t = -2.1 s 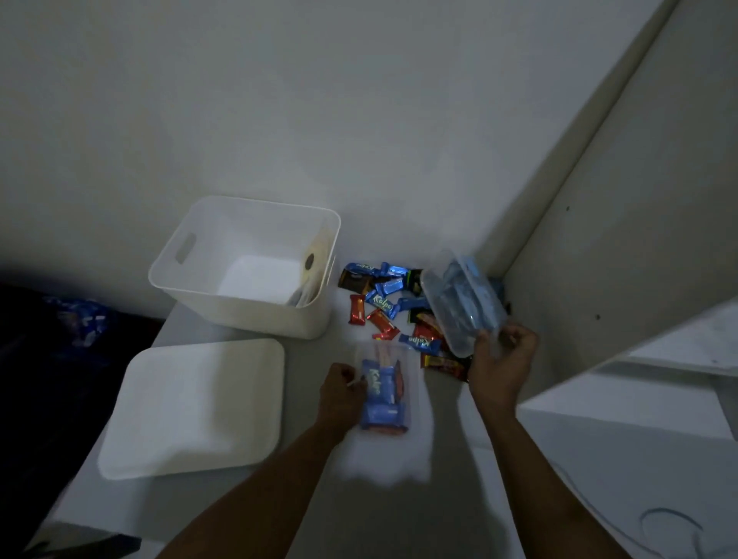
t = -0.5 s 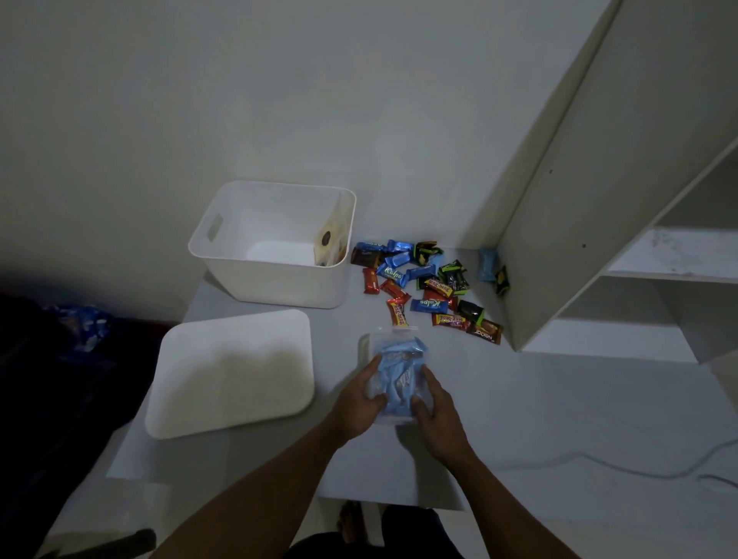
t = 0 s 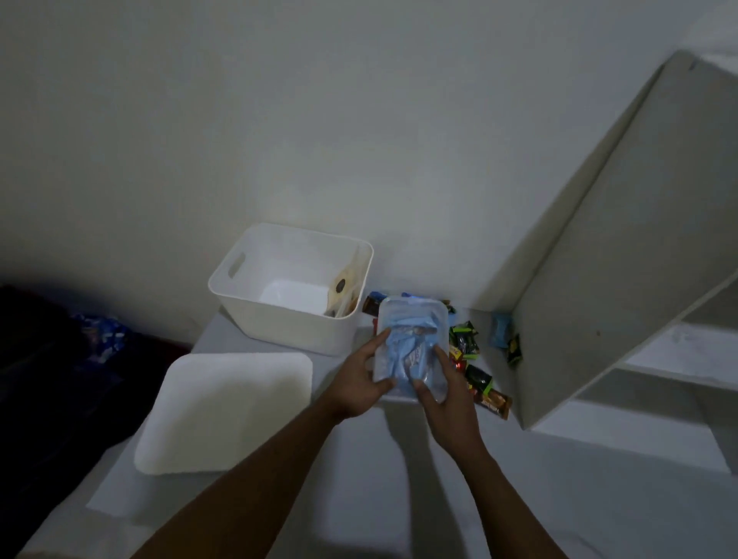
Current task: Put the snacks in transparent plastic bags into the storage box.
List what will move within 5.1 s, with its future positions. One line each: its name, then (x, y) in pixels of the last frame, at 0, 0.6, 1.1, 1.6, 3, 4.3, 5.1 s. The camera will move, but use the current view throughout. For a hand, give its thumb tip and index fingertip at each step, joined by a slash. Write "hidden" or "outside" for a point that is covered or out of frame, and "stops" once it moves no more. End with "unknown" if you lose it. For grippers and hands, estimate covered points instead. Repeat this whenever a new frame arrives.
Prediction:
clear tub of light-blue snack packets: (412, 348) (306, 209) (278, 263) (283, 282) (268, 291) stops
clear tub of dark-blue and red snack packets: (404, 367) (307, 232) hidden hidden hidden (290, 300) (290, 300)
handful of red and blue snack packets: (400, 344) (400, 344) (400, 344) (400, 344) hidden (418, 352) (420, 345)
handful of blue, black and red snack packets: (473, 371) (473, 371) (473, 371) (473, 371) (473, 371) (444, 359) (446, 361)
left hand: (398, 378)/(390, 331) (292, 244)/(278, 195) (268, 283)/(272, 250) (272, 299)/(275, 271) (286, 248)/(290, 240) (424, 381)/(428, 330) (425, 341)/(427, 337)
right hand: (414, 376)/(433, 345) (307, 250)/(327, 207) (265, 288)/(301, 255) (276, 271)/(284, 292) (318, 260)/(341, 235) (433, 366)/(447, 330) (441, 359)/(446, 346)

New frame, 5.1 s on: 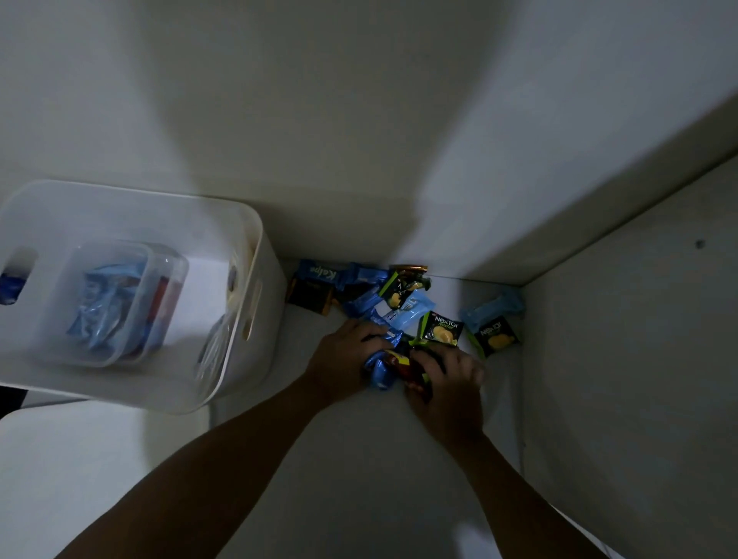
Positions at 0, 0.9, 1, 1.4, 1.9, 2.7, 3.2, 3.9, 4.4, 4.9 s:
handful of red and blue snack packets: (376, 360) (381, 350) (381, 351) (371, 345) (361, 351) (354, 358) (169, 274) (182, 313) (175, 348) (166, 340)
handful of blue, black and red snack packets: (422, 355) (415, 359) (414, 361) (409, 356) (408, 358) (432, 343) (312, 200) (200, 235) (201, 297) (201, 297)
left hand: (382, 361)/(386, 347) (383, 360)/(381, 337) (384, 359)/(382, 337) (369, 356)/(371, 334) (361, 362)/(362, 340) (348, 381)/(351, 362) (142, 322)/(112, 306) (145, 345)/(135, 323) (179, 342)/(160, 315) (275, 275)/(255, 237)
right hand: (407, 383)/(416, 354) (391, 371)/(418, 326) (385, 378)/(413, 323) (386, 378)/(404, 334) (390, 374)/(397, 346) (406, 347)/(418, 324) (247, 204)/(252, 214) (144, 222)/(148, 238) (155, 193)/(158, 229) (370, 238)/(369, 250)

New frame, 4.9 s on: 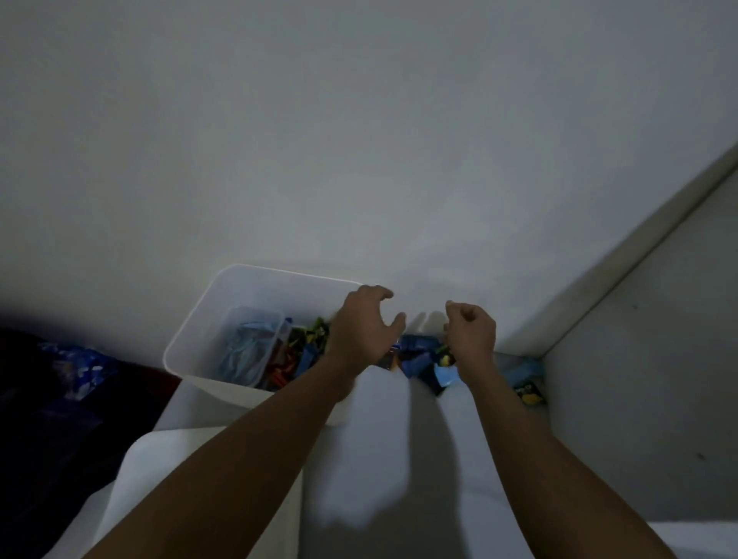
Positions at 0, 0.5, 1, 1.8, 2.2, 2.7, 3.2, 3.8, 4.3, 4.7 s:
handful of blue and brown snack packets: (413, 354) (412, 348) (407, 354) (412, 362) (410, 364) (418, 372) (412, 365) (433, 329) (306, 324) (305, 339)
handful of black-green and light-blue snack packets: (446, 365) (446, 365) (455, 365) (455, 380) (458, 381) (458, 385) (464, 376) (474, 336) (356, 277) (335, 293)
left hand: (402, 316)/(388, 297) (442, 372)/(420, 338) (433, 375)/(422, 342) (430, 369)/(421, 352) (425, 370)/(414, 357) (419, 368)/(417, 357) (413, 365)/(413, 353) (431, 340)/(433, 329) (307, 337)/(295, 342) (304, 345)/(289, 349)
right hand: (449, 303)/(447, 311) (501, 378)/(527, 371) (435, 384)/(464, 340) (432, 385)/(448, 349) (440, 381)/(448, 361) (461, 382)/(460, 358) (466, 361)/(468, 347) (476, 340)/(482, 315) (341, 294)/(349, 293) (314, 308)/(322, 304)

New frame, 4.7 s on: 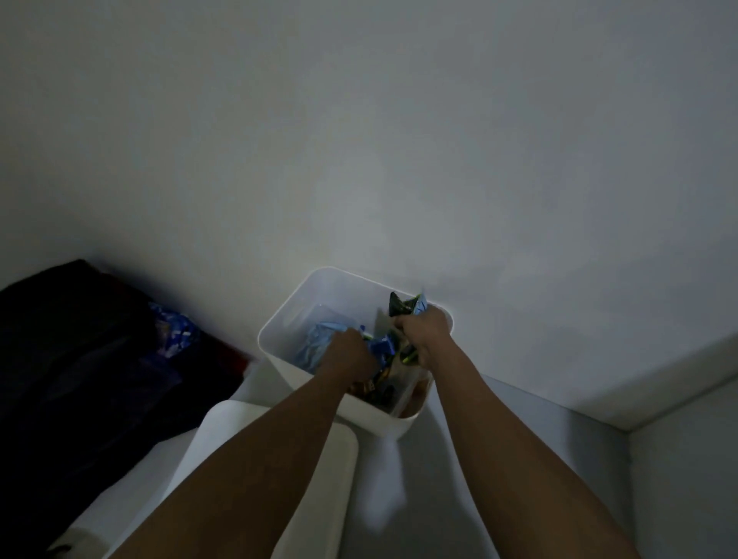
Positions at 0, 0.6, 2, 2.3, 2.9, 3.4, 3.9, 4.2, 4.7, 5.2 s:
white plastic box lid: (277, 484) (277, 484) (248, 493) (260, 512) (294, 463) (324, 348) (342, 344) (346, 345) stops
handful of blue and brown snack packets: (378, 349) (365, 361) hidden hidden hidden hidden hidden hidden hidden hidden
handful of black-green and light-blue snack packets: (408, 311) (380, 347) (380, 347) (380, 347) (380, 347) hidden hidden hidden hidden hidden
left hand: (378, 355)/(364, 356) (372, 362)/(360, 356) (197, 518)/(188, 461) (201, 540)/(195, 474) (233, 497)/(211, 428) (270, 369)/(253, 316) (287, 353)/(276, 313) (289, 354)/(281, 316) (281, 338)/(283, 315) (290, 329)/(292, 303)
right hand: (395, 322)/(403, 320) (404, 318)/(411, 312) (263, 552)/(321, 517) outside/(320, 551) outside/(366, 526) (357, 406)/(399, 386) (371, 389)/(413, 383) (379, 388)/(417, 384) (384, 390)/(414, 383) (382, 375)/(420, 363)

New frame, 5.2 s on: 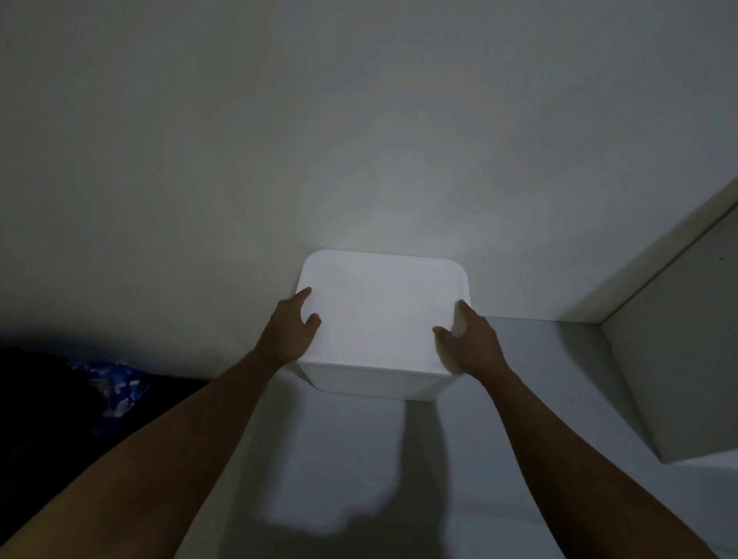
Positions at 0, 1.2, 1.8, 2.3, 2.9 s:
left hand: (316, 316)/(304, 289) (302, 251)/(295, 269) (366, 322)/(340, 295) (373, 326)/(342, 291) (381, 333)/(343, 283)
right hand: (434, 328)/(460, 306) (459, 270)/(454, 272) (403, 323)/(414, 304) (403, 320)/(418, 300) (425, 328)/(444, 305)

